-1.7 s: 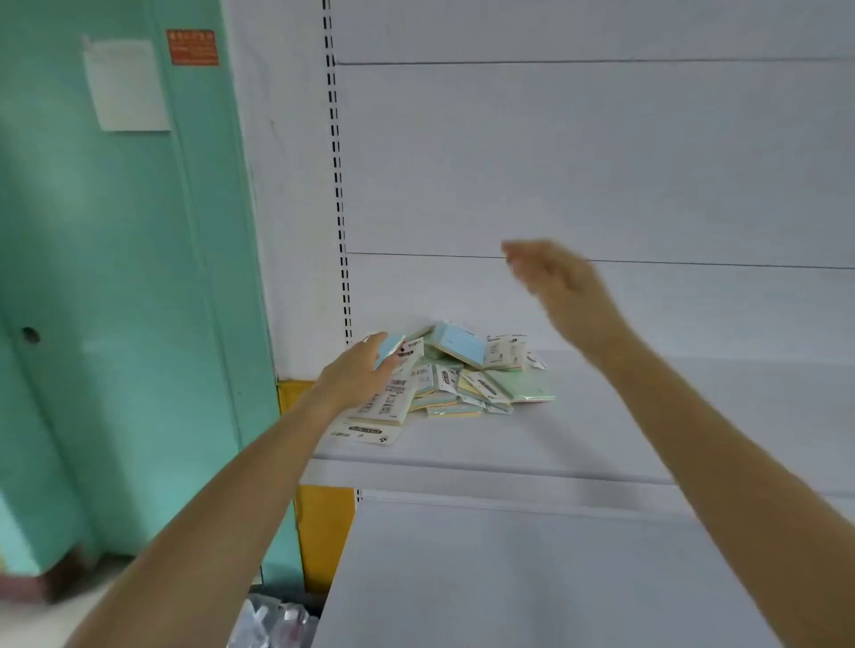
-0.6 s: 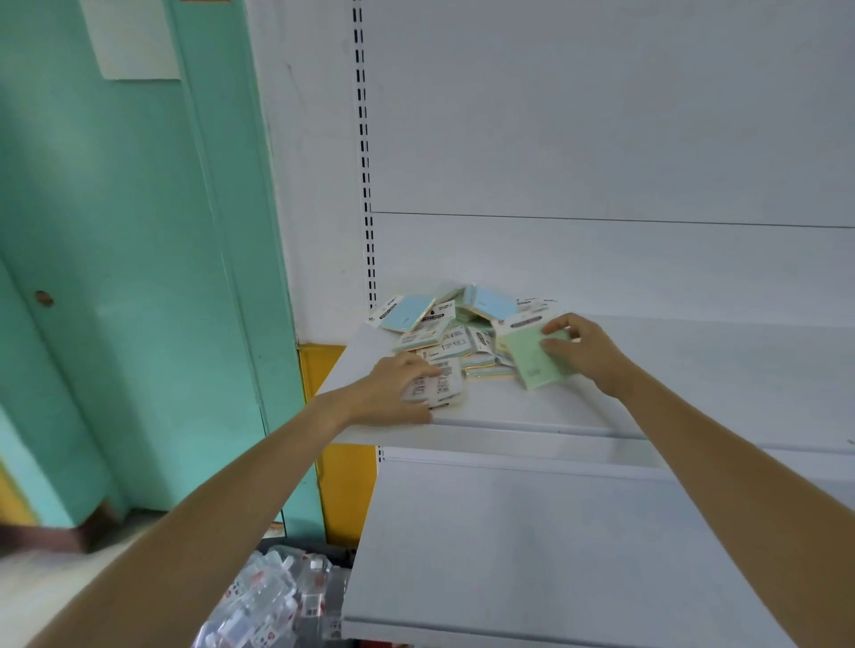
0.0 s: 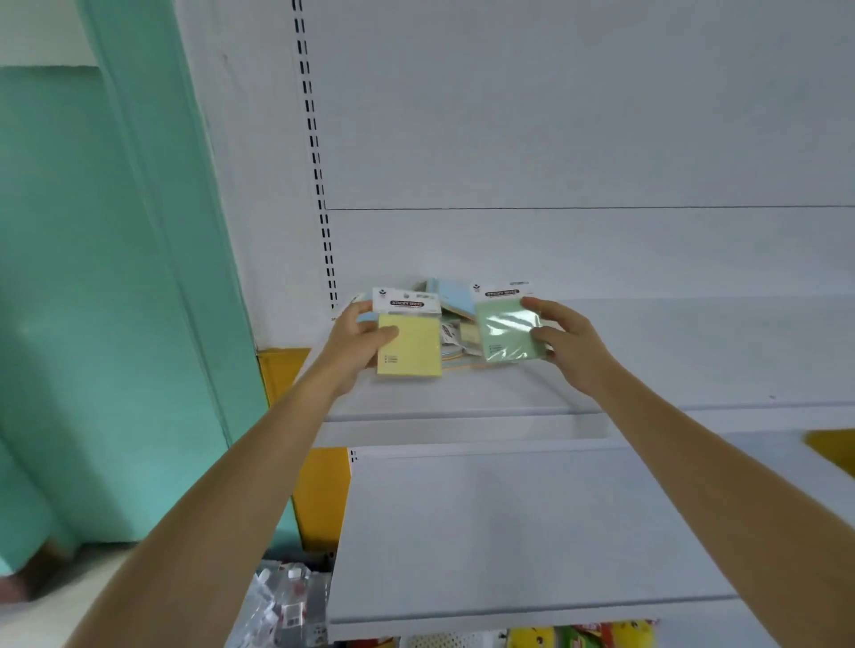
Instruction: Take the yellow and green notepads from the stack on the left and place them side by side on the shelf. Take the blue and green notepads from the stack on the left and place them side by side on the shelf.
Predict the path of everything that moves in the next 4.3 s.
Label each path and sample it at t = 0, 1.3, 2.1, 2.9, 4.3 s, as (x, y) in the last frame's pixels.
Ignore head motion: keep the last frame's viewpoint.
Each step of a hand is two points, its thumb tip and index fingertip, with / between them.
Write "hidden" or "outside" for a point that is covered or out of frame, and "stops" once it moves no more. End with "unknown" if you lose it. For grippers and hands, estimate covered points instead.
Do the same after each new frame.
yellow notepad: (407, 337) outside outside outside hidden
green notepad: (508, 325) outside outside outside hidden
left hand: (395, 331)/(381, 305) outside/(851, 268) outside/(844, 298) outside (484, 305)/(466, 290)
right hand: (535, 335)/(520, 303) outside outside outside (537, 308)/(520, 290)

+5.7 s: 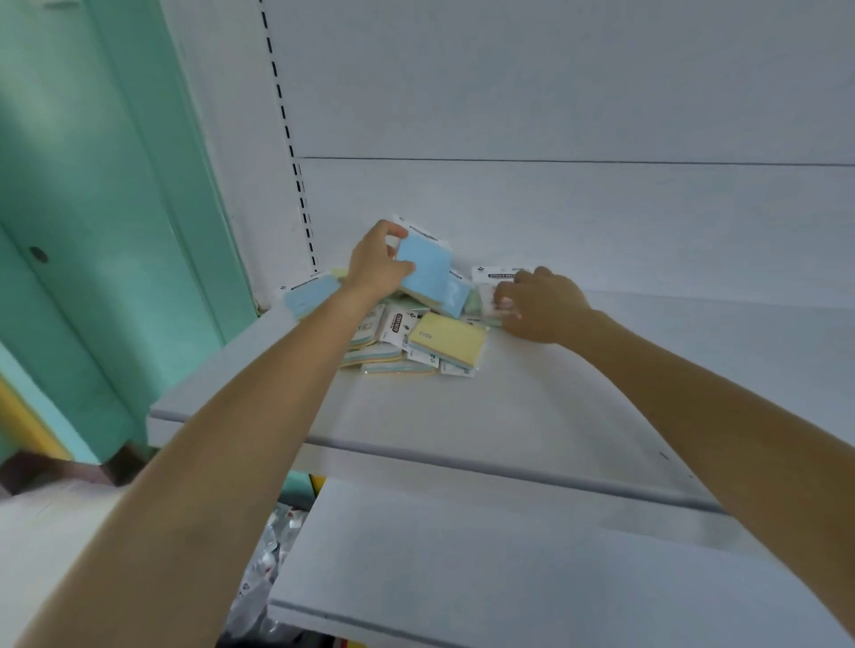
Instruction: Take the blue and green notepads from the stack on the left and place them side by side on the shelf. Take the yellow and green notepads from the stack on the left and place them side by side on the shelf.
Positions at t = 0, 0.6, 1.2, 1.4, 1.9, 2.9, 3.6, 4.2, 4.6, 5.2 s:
blue notepad: (423, 265) (448, 256) (812, 293) outside outside outside outside outside outside outside
green notepad: (489, 302) (553, 265) outside outside outside outside outside stops
left hand: (413, 262)/(406, 233) (439, 259)/(425, 232) (812, 299)/(788, 261) outside outside outside outside outside outside (499, 310)/(483, 292)
right hand: (499, 312)/(500, 297) (594, 259)/(577, 254) outside outside outside outside outside outside outside (579, 329)/(560, 310)

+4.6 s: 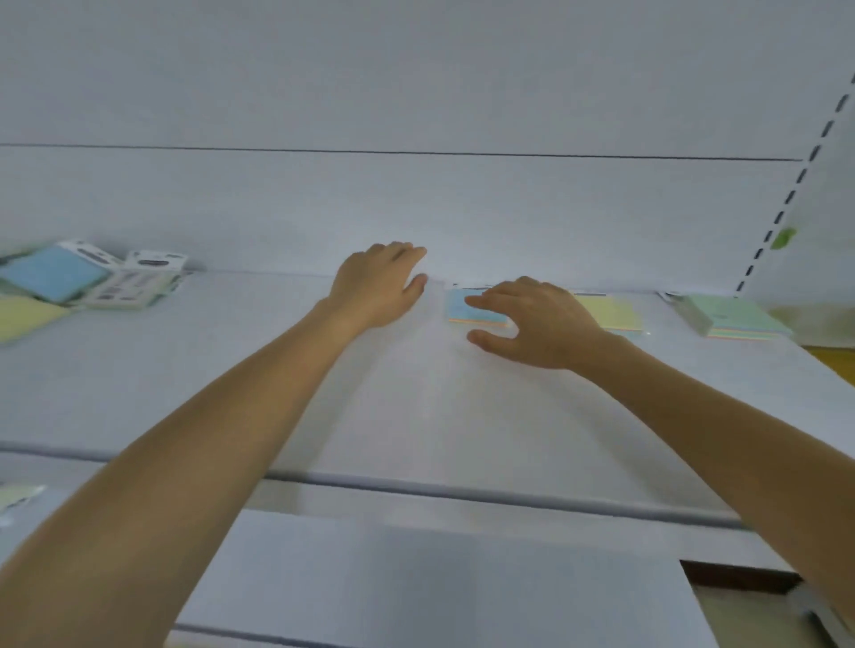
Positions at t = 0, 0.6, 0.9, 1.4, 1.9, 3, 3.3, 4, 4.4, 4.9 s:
yellow notepad: (24, 317) (24, 317) (41, 325) (63, 324) (93, 321) (128, 294) (227, 275) (556, 274) (607, 301) (642, 311)
green notepad: (138, 282) (138, 282) (128, 276) (129, 281) (190, 253) (265, 284) (370, 287) (682, 294) (755, 275) (686, 294)
left hand: (421, 268)/(420, 240) outside outside outside/(34, 304) (46, 329)/(73, 300) (84, 309)/(104, 269) (195, 292)/(207, 249) (533, 286)/(529, 249) (575, 298)/(576, 285) (646, 324)/(624, 307)
right hand: (469, 329)/(464, 292) (82, 306)/(97, 289) (76, 293)/(92, 294) (106, 274)/(127, 266) (166, 259)/(175, 244) (236, 288)/(261, 268) (356, 295)/(382, 268) (741, 302)/(751, 270) (819, 285)/(823, 256) (762, 282)/(737, 283)

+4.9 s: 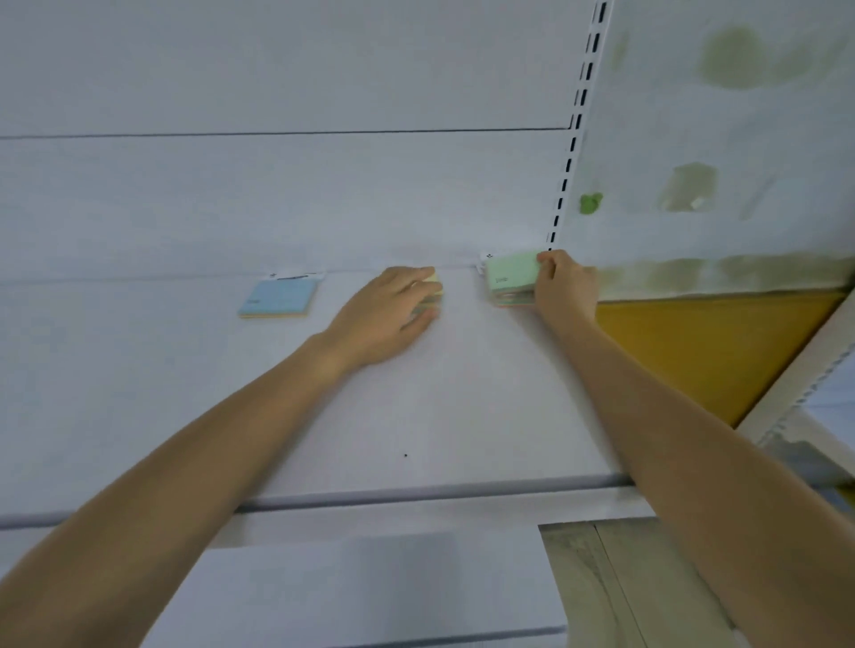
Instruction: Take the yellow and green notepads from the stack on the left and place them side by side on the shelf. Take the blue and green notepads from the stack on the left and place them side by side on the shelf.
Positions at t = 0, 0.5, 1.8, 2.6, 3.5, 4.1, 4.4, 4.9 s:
yellow notepad: (427, 297) (406, 286) stops
blue notepad: outside outside outside outside outside (22, 283) (197, 286) (276, 292)
green notepad: outside outside outside outside outside (108, 319) (281, 331) (346, 296)
left hand: (434, 309)/(429, 292) (434, 365)/(435, 331) outside outside outside outside/(5, 264) (160, 300)/(176, 266) (245, 293)/(252, 276)
right hand: (552, 258)/(542, 259) (526, 263)/(537, 246) outside outside outside (120, 350)/(138, 295) (304, 366)/(318, 309) (373, 319)/(380, 272)

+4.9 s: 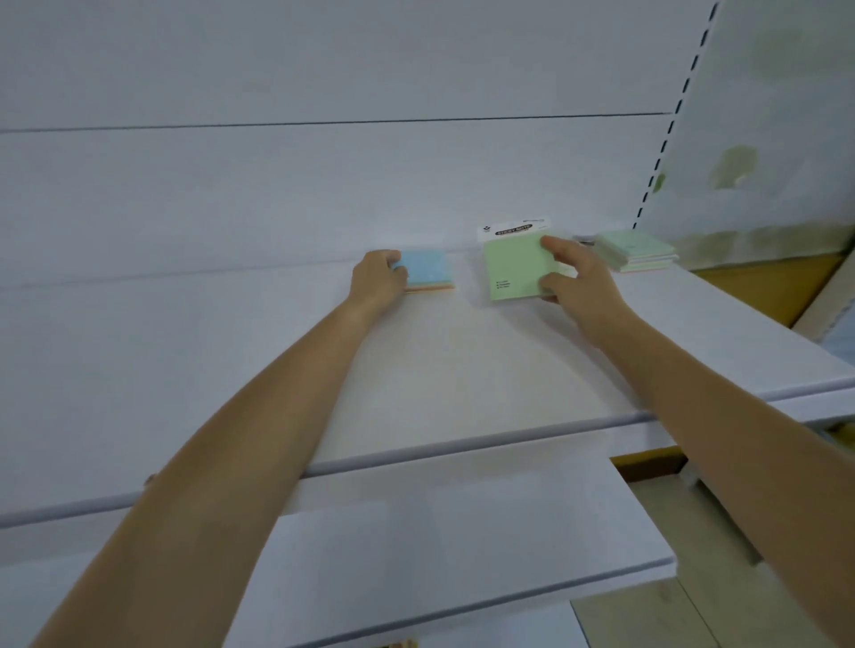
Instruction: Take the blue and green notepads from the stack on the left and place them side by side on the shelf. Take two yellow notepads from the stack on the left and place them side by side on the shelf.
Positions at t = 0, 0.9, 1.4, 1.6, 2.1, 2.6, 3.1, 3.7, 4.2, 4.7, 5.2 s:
green notepad: (518, 262) (633, 208) (627, 231) (621, 240) (614, 239) (635, 239) stops
left hand: (401, 269)/(394, 256) (622, 289)/(624, 273) (637, 316)/(631, 292) (636, 317)/(630, 292) (636, 315)/(631, 291) (514, 294)/(508, 270) (1, 380)/(25, 349) outside outside outside outside
right hand: (546, 281)/(541, 241) (672, 221)/(665, 189) (679, 232)/(660, 215) (672, 236)/(645, 231) (644, 239)/(641, 223) (518, 249)/(503, 217) (90, 345)/(76, 307) outside outside outside outside

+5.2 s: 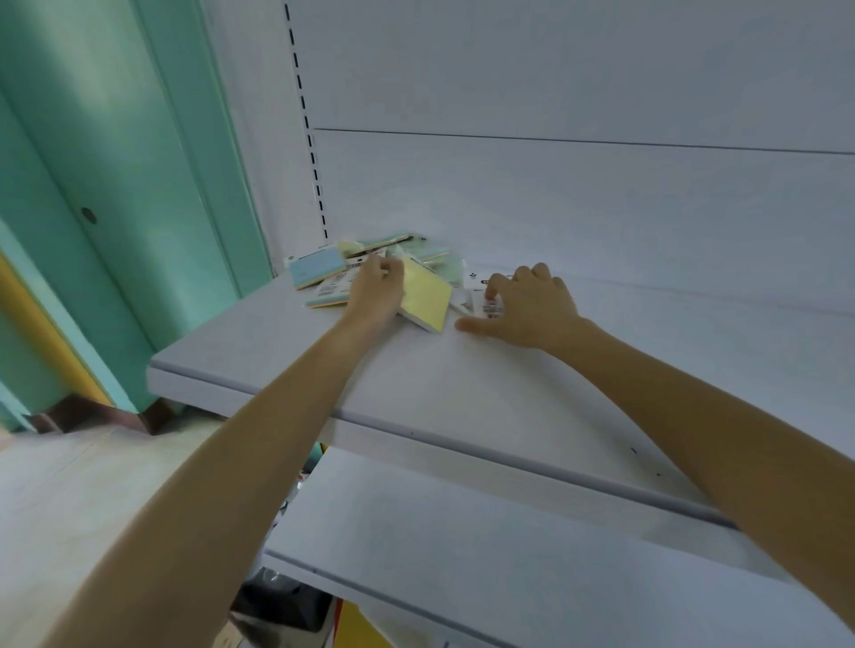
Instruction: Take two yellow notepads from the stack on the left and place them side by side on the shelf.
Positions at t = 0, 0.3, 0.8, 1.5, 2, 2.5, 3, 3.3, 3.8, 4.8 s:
yellow notepad: (422, 293) (421, 296) (438, 273) outside outside outside outside outside outside hidden
yellow notepad: (486, 295) (484, 297) (555, 262) outside outside outside outside outside hidden hidden
left hand: (398, 261)/(406, 270) (397, 286)/(393, 260) (414, 268)/(415, 233) (808, 328)/(817, 275) outside outside outside outside outside (479, 311)/(458, 292)
right hand: (459, 321)/(491, 295) (496, 318)/(498, 286) (591, 280)/(589, 240) outside outside outside outside outside outside (581, 366)/(553, 332)

